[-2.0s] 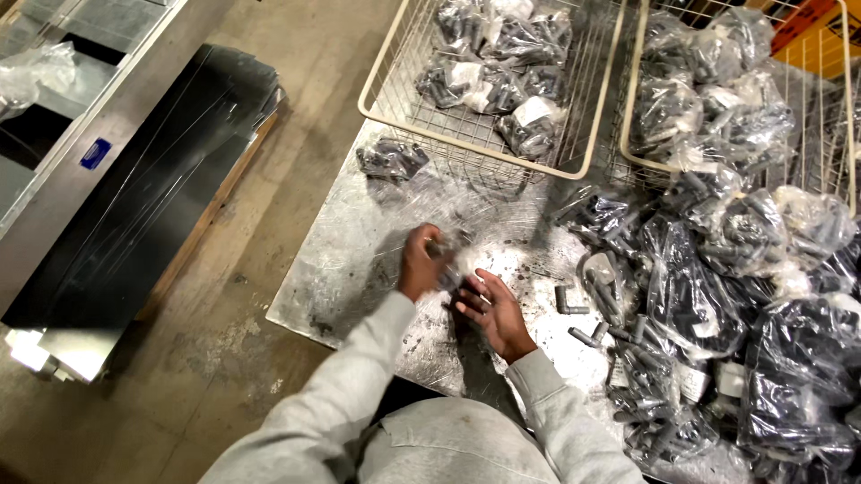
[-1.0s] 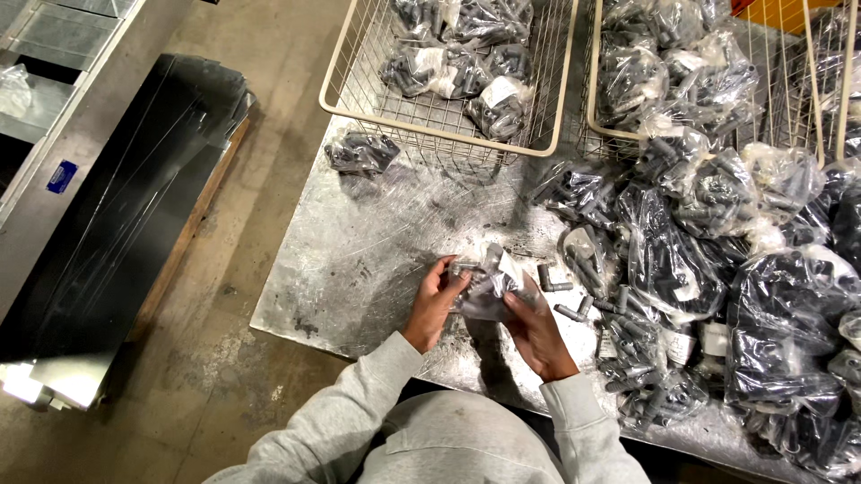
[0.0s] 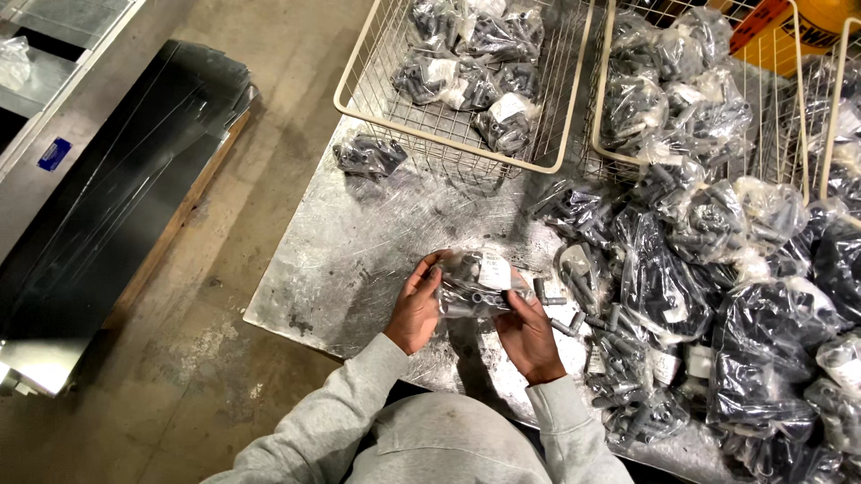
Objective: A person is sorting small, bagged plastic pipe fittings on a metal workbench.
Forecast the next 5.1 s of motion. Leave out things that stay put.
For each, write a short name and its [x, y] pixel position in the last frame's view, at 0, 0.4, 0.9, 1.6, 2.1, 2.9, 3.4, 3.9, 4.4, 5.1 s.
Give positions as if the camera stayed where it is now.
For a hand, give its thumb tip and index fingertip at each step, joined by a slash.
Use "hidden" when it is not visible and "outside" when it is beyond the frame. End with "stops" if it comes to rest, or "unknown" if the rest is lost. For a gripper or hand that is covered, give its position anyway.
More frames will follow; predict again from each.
small clear bag of gray fittings with label: [476, 284] [460, 295] [448, 87] [428, 99] stops
small clear bag of gray fittings with label: [370, 155] [370, 155] [370, 155] [383, 167] [468, 272] [543, 350] [548, 356] [511, 343] [493, 115] [493, 115]
left hand: [440, 270]/[450, 252] [428, 276]/[434, 261] [387, 107]/[382, 91] [385, 184]/[370, 168] [454, 249]/[447, 252] [514, 329]/[510, 316] [522, 338]/[521, 335] [500, 313]/[481, 304] [460, 156]/[452, 154] [634, 182]/[607, 173]
right hand: [509, 288]/[500, 274] [493, 292]/[482, 291] [507, 116]/[504, 104] [475, 265]/[469, 260] [488, 297]/[496, 260] [575, 350]/[574, 326] [591, 354]/[579, 336] [545, 323]/[548, 309] [583, 199]/[566, 203] [623, 395]/[610, 381]

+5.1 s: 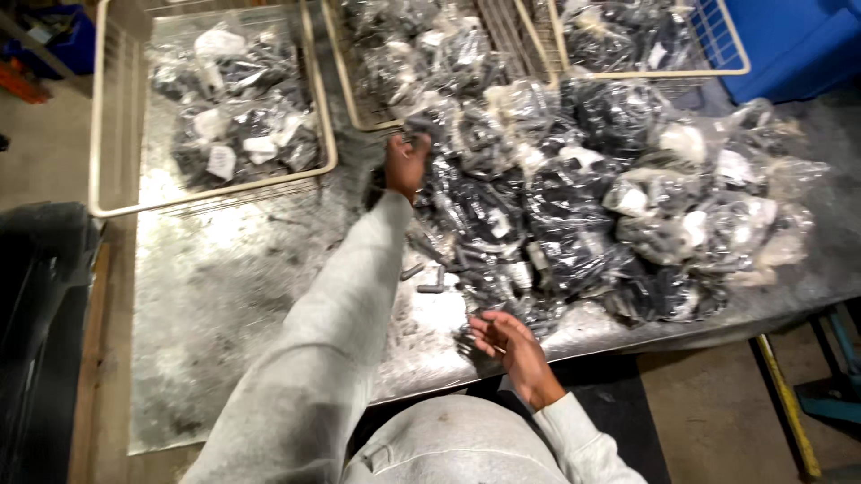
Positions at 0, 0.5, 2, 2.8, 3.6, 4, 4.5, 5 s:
small clear bag of gray fittings: [425, 130] [443, 162] [433, 264] [330, 257] hidden hidden hidden hidden
loose clear bag with a few gray fittings: [428, 239] [428, 239] hidden hidden [426, 240] [437, 247] [423, 250] [423, 256]
left hand: [427, 136]/[407, 138] [410, 177]/[405, 168] [422, 278]/[408, 254] [314, 249]/[316, 249] [441, 267]/[433, 237] [439, 261]/[441, 239] [389, 224]/[392, 220] [390, 261]/[391, 255]
right hand: [495, 320]/[484, 314] [511, 314]/[495, 306] [480, 257]/[458, 245] [362, 220]/[357, 220] [480, 237]/[467, 233] [496, 276]/[485, 271] [475, 278]/[471, 268] [454, 268]/[452, 248]

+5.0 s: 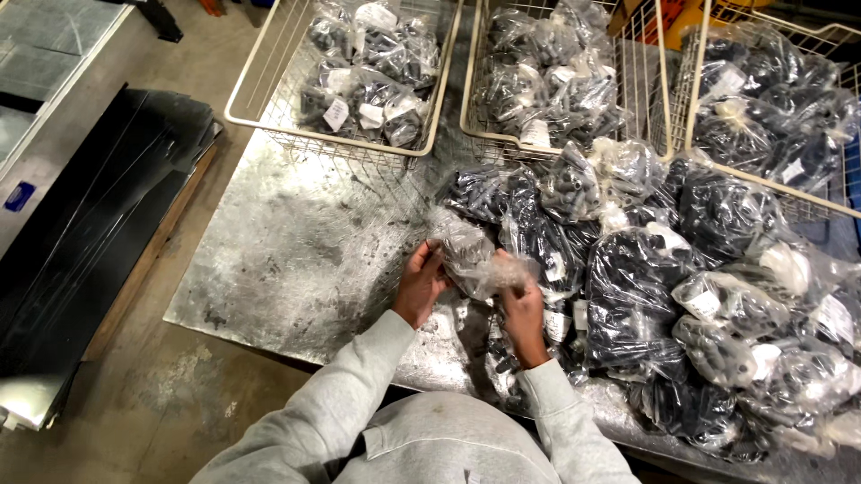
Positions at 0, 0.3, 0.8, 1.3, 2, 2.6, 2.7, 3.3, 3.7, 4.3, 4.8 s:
loose clear bag with a few gray fittings: [474, 258] [460, 271] [448, 271] [443, 282] [437, 325] [380, 282] [352, 264] [334, 256] stops
clear bag of gray elbow fittings with label: [541, 327] [541, 327] [541, 327] [541, 327] [541, 327] [541, 327] [541, 327] [523, 308] [526, 325] [527, 334] [526, 324]
left hand: [442, 251]/[445, 247] [430, 272]/[429, 258] [417, 259]/[422, 268] [405, 250]/[412, 258] [419, 363]/[432, 326] [369, 292]/[370, 280] [349, 278]/[348, 266] [444, 314]/[444, 300] [499, 308]/[501, 301] [516, 296]/[523, 292] [511, 307]/[517, 292]
right hand: [497, 283]/[503, 265] [495, 266]/[478, 277] [512, 239]/[492, 254] [518, 243]/[502, 253] [457, 339]/[441, 344] [464, 332]/[458, 324] [492, 327]/[487, 320] [510, 339]/[530, 331] [552, 324]/[560, 311] [552, 327]/[548, 310] [552, 321]/[549, 309]

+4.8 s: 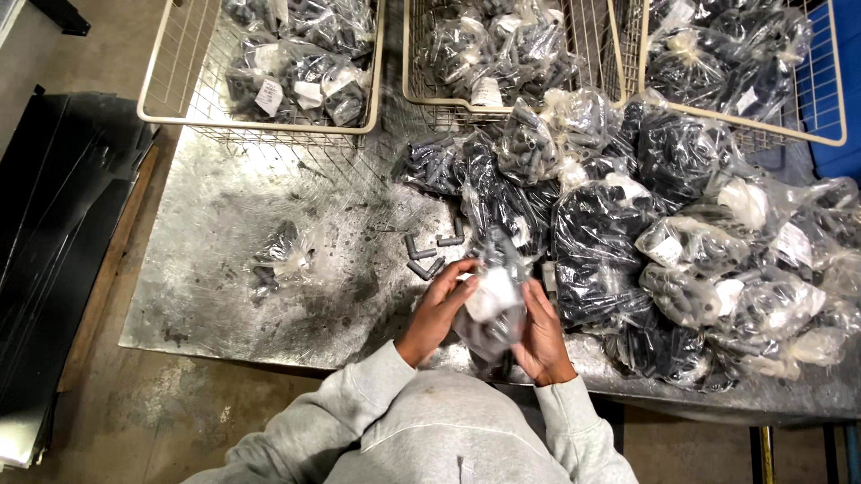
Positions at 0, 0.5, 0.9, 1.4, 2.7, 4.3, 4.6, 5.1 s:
clear bag of gray elbow fittings with label: [492, 296] [478, 256] [513, 26] [506, 37] [506, 37] hidden hidden hidden
long clear bag of black fittings: [502, 199] [502, 199] [502, 199] [505, 211] [504, 237] hidden [732, 42] [732, 42]
large clear bag of black fittings: [601, 250] [601, 250] [601, 250] [601, 250] [601, 250] [601, 250] [603, 256] [581, 263]
left hand: [475, 281]/[481, 264] [467, 242]/[461, 239] [462, 54]/[451, 47] [479, 172]/[459, 172] [387, 211]/[422, 200] outside [620, 219]/[600, 179] [541, 220]/[545, 222]
right hand: [521, 287]/[518, 275] [513, 236]/[496, 229] [622, 51]/[612, 45] [531, 249]/[524, 238] [619, 276]/[576, 229] outside [775, 238]/[743, 214] [594, 302]/[603, 320]

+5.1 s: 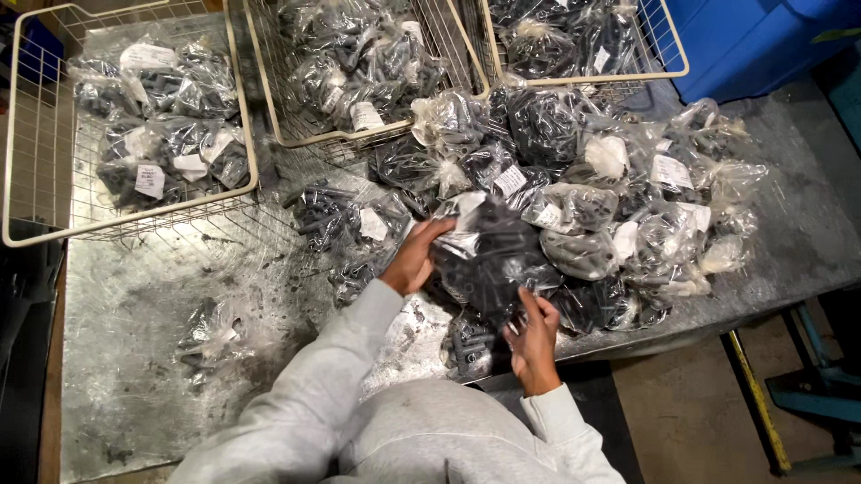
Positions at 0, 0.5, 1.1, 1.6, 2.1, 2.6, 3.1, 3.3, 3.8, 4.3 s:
large clear bag of black fittings: [490, 258] [444, 285] [429, 291] [446, 310] [476, 342] [510, 173] outside stops
clear bag of gray fittings with white label: [570, 208] [570, 208] [570, 208] [570, 208] [570, 208] [570, 208] [570, 208] [570, 208] [543, 219] [481, 240]
left hand: [450, 225]/[457, 225] [385, 260]/[403, 267] [315, 281]/[366, 255] [329, 297]/[386, 278] [383, 307]/[392, 308] outside outside [586, 129]/[565, 136] [540, 213]/[535, 203] [439, 210]/[445, 213]
right hand: [521, 286]/[538, 298] [490, 290]/[484, 297] [523, 282]/[476, 285] [550, 304]/[513, 288] [500, 416]/[569, 356] outside [806, 39]/[726, 24] [714, 96]/[691, 89] [572, 232]/[594, 215] [502, 234]/[509, 213]

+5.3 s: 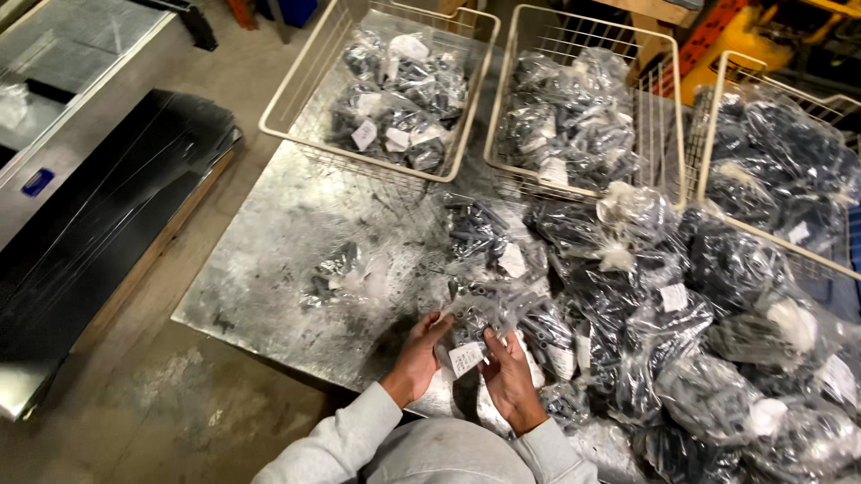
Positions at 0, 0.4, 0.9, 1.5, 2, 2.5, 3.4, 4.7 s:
clear bag of gray fittings with white label: [478, 324] [427, 293] [392, 107] stops
clear bag of gray fittings with large label: [541, 329] [541, 329] [541, 329] [534, 315] [534, 327] [512, 283] [551, 295] [561, 245]
left hand: [452, 319]/[447, 315] [413, 282]/[409, 284] [350, 190]/[350, 184] [484, 326]/[496, 300] [513, 353]/[518, 346] [479, 301]/[472, 284] [478, 259]/[497, 259] [514, 207]/[513, 213]
right hand: [485, 332]/[494, 317] [434, 276]/[443, 275] [496, 190]/[492, 179] [529, 338]/[527, 332] [541, 321]/[521, 322] [530, 302]/[533, 289] [594, 312]/[569, 284] [590, 240]/[575, 244]

